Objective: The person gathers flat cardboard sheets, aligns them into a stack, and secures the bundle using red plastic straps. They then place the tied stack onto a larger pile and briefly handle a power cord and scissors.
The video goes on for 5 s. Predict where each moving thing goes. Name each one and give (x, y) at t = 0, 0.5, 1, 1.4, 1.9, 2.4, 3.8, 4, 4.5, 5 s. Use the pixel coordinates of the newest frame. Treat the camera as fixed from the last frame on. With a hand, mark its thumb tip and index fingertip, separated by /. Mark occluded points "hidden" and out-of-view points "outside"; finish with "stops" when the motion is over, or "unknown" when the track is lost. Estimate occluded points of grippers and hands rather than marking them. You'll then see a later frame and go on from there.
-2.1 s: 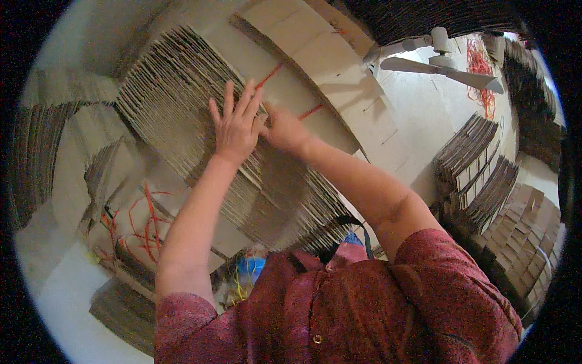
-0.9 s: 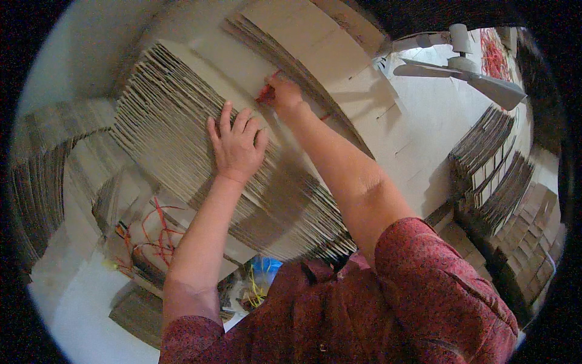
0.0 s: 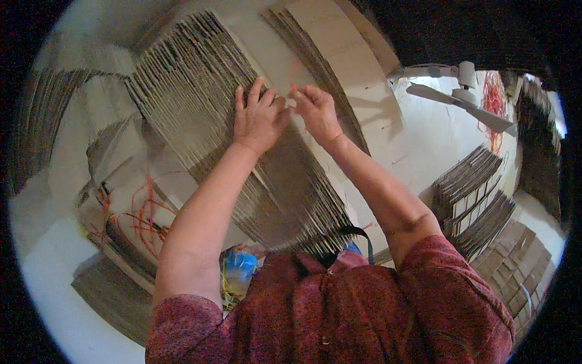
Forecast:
stack of flat cardboard sheets: (229, 136) (234, 138) (233, 143) (226, 144) (226, 142) (222, 141) (225, 130) (225, 132) (227, 137) (227, 148)
red plastic strap: (293, 85) (197, 127) (166, 152) (186, 170) (175, 176) (197, 156) (190, 163) (196, 158) (192, 163) (180, 169)
left hand: (285, 110)/(280, 100) (288, 111)/(286, 94) (253, 132)/(244, 115) (216, 177)/(208, 170) (215, 181)/(205, 172) (213, 167)/(204, 164) (134, 204)/(139, 195) (180, 181)/(183, 173) (187, 172)/(191, 167) (180, 171)/(185, 173)
right hand: (295, 93)/(290, 97) (264, 111)/(263, 114) (224, 130)/(221, 127) (198, 163)/(191, 164) (193, 167)/(183, 171) (187, 163)/(179, 167) (196, 174)/(191, 174) (195, 177)/(192, 176) (193, 169)/(188, 169) (180, 166)/(183, 166)

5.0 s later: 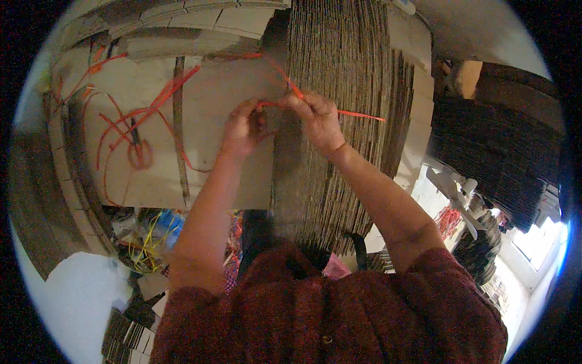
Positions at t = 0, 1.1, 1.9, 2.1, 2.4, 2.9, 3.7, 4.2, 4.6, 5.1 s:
red plastic strap: (346, 113) (342, 113) (324, 110) (348, 113) (345, 113) (342, 114) (341, 114) (341, 114) stops
left hand: (259, 102)/(263, 108) (268, 84)/(269, 95) (289, 89)/(287, 101) (294, 97)/(292, 102) (285, 99)/(286, 109) (276, 104)/(275, 113) (286, 108)/(286, 103) (287, 112)/(290, 110) (276, 112)/(277, 114) (272, 108)/(277, 102)
right hand: (293, 101)/(291, 103) (312, 77)/(307, 99) (334, 76)/(328, 91) (299, 84)/(296, 83) (299, 111)/(294, 98) (293, 113)/(290, 109) (297, 110)/(299, 93) (298, 116)/(296, 110) (286, 127)/(286, 118) (294, 127)/(296, 123)

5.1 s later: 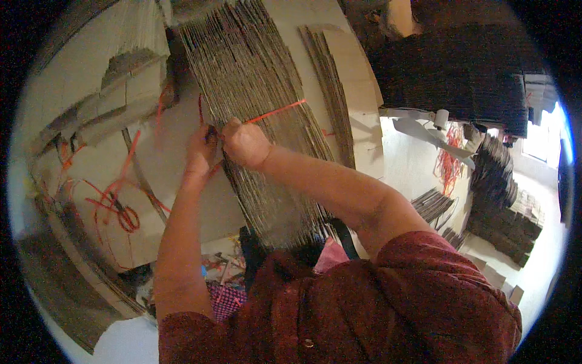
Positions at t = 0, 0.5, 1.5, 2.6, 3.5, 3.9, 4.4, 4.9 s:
stack of flat cardboard sheets: (262, 127) (262, 127) (259, 134) (260, 152) stops
red plastic strap: (328, 134) (323, 132) (320, 149) (306, 181) (278, 172) (272, 173) (280, 168) (279, 166)
left hand: (210, 136)/(213, 129) (327, 170)/(330, 157) (321, 184)/(321, 176) (323, 185)/(327, 172) (248, 191)/(244, 186) (214, 164)/(207, 152) (220, 182)/(217, 178) (218, 182)/(223, 181)
right hand: (230, 145)/(231, 140) (331, 137)/(330, 143) (300, 156)/(302, 160) (325, 179)/(322, 179) (237, 191)/(230, 187) (236, 191)/(226, 188) (235, 181)/(225, 180) (234, 186)/(222, 182)

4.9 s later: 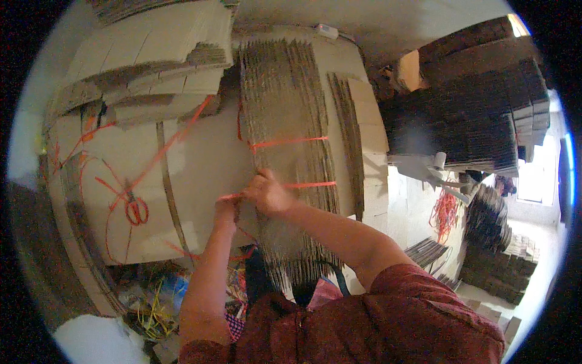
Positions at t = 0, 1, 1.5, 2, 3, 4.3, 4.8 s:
red plastic strap: (300, 186) (310, 181) (303, 182) (313, 183) (301, 185) (314, 182) (321, 181)
left hand: (236, 195)/(241, 195) (239, 200)/(237, 199) (250, 208)/(250, 213) (225, 187)/(229, 183) (245, 196)/(246, 192) (237, 165)/(244, 167) (261, 186)/(263, 188)
right hand: (255, 197)/(246, 190) (264, 189)/(255, 187) (260, 196)/(249, 190) (257, 197)/(255, 192) (252, 198)/(247, 192) (271, 180)/(271, 188) (269, 165)/(267, 172)

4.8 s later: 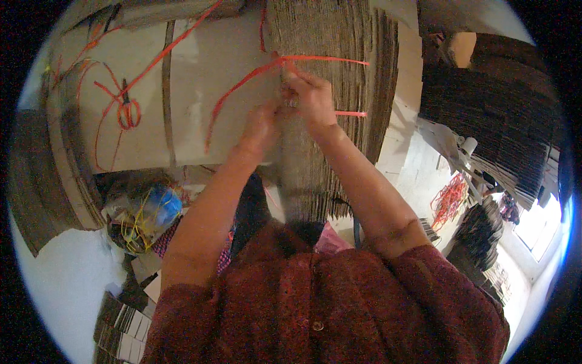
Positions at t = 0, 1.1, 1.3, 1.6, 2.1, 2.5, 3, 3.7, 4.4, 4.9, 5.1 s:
red plastic strap: (346, 114) (328, 115) (324, 116) (322, 117) (324, 117) (323, 116) (322, 115) (325, 115) (330, 114) stops
red-handled scissors: (128, 108) (128, 108) (128, 108) (128, 108) (128, 108) (128, 108) (128, 108) (128, 108) (130, 106) (174, 117) (207, 115)
loose red plastic strap: (164, 51) (164, 51) (164, 51) (164, 51) (164, 51) (164, 51) (164, 51) (164, 51) (164, 51) (222, 75) (233, 95)
left hand: (275, 102)/(277, 106) (241, 102)/(248, 114) (244, 101)/(249, 117) (246, 116)/(247, 110) (270, 112)/(272, 111) (271, 116)/(273, 109) (268, 114)/(271, 116) (267, 116)/(269, 111) (137, 114)/(134, 114) (173, 127)/(178, 130) (214, 130)/(217, 132)
right hand: (291, 78)/(285, 86) (277, 115)/(276, 109) (278, 119)/(275, 112) (276, 116)/(274, 111) (279, 119)/(278, 110) (282, 119)/(280, 113) (279, 123)/(280, 118) (291, 126)/(294, 123) (295, 118)/(298, 115) (222, 149)/(227, 135) (229, 143)/(236, 124)

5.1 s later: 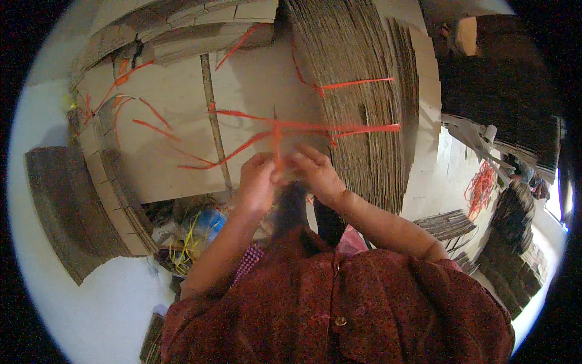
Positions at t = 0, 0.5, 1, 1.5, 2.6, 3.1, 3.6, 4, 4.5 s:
stack of flat cardboard sheets: (359, 105) (359, 105) (359, 105) (359, 105) (359, 105) (359, 105) (359, 105) (358, 98) (533, 140)
red plastic strap: (357, 83) (357, 83) (357, 83) (357, 83) (349, 83) (352, 84) (352, 84) (352, 84) (456, 208)
red plastic strap: (366, 130) (366, 130) (366, 130) (366, 130) (366, 130) (366, 130) (366, 130) (366, 130) (422, 246)
red-handled scissors: (276, 147) (322, 147) (357, 166) (357, 182) (326, 137) (295, 102) hidden hidden hidden
loose red plastic strap: (286, 125) (290, 117) (203, 76) (209, 82) stops
left hand: (274, 158)/(277, 158) (292, 156)/(286, 138) (248, 117)/(242, 103) (322, 178)/(320, 171) (293, 99)/(291, 93) (235, 112)/(238, 107) (190, 117)/(179, 96) (320, 101)/(306, 104) (450, 291)/(489, 206)
right hand: (290, 167)/(291, 149) (313, 157)/(310, 148) (346, 161)/(335, 158) (338, 184)/(337, 174) (310, 119)/(305, 138) (271, 96)/(278, 93) (297, 100)/(308, 82) (381, 108)/(384, 116) (461, 205)/(444, 189)

